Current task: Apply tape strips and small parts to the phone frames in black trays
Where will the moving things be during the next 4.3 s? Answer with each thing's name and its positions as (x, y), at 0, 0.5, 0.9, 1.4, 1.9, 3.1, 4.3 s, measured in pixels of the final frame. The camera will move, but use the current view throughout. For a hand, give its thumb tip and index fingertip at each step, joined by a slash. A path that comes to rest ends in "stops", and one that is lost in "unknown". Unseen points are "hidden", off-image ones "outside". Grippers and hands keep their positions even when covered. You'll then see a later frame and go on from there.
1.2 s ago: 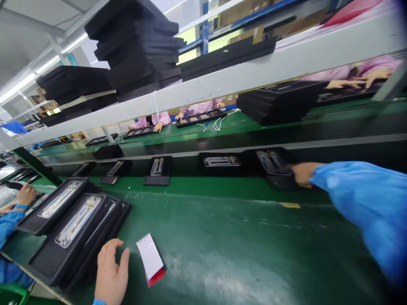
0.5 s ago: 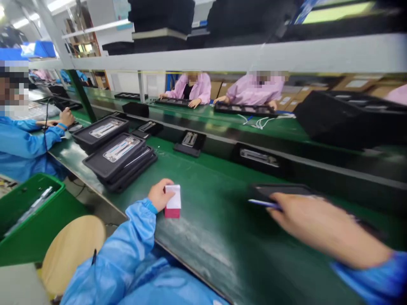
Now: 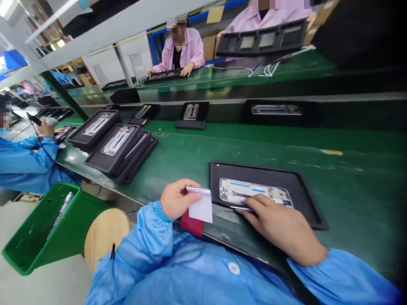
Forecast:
black tray with phone frame: (262, 193) (268, 202) stops
white and red tape sheet: (198, 208) (226, 234) (230, 241) (230, 241) (233, 244) (232, 241) (184, 182)
purple tweezers: (243, 208) (303, 257) (296, 269) (293, 266) (295, 267) (293, 260) (250, 208)
left hand: (201, 195)/(198, 187) (236, 218)/(229, 213) (243, 222)/(233, 220) (242, 222)/(233, 221) (245, 224)/(231, 223) (243, 222)/(228, 224) (181, 174)/(179, 170)
right hand: (244, 206)/(247, 204) (264, 235)/(261, 226) (254, 237)/(256, 235) (257, 239)/(256, 236) (257, 239)/(256, 235) (254, 233)/(252, 231) (231, 201)/(229, 197)

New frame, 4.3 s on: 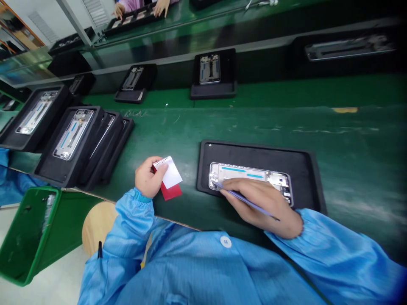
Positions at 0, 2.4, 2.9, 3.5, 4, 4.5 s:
white and red tape sheet: (169, 176) (159, 160) stops
purple tweezers: (248, 202) hidden (344, 218) (317, 248) (285, 200) (285, 202)
small phone part: hidden hidden (301, 230) (293, 217) hidden hidden
left hand: (165, 165)/(162, 160) (283, 204)/(287, 203) (309, 237)/(300, 228) (287, 214)/(288, 210) (267, 205)/(268, 184) (270, 204)/(270, 183)

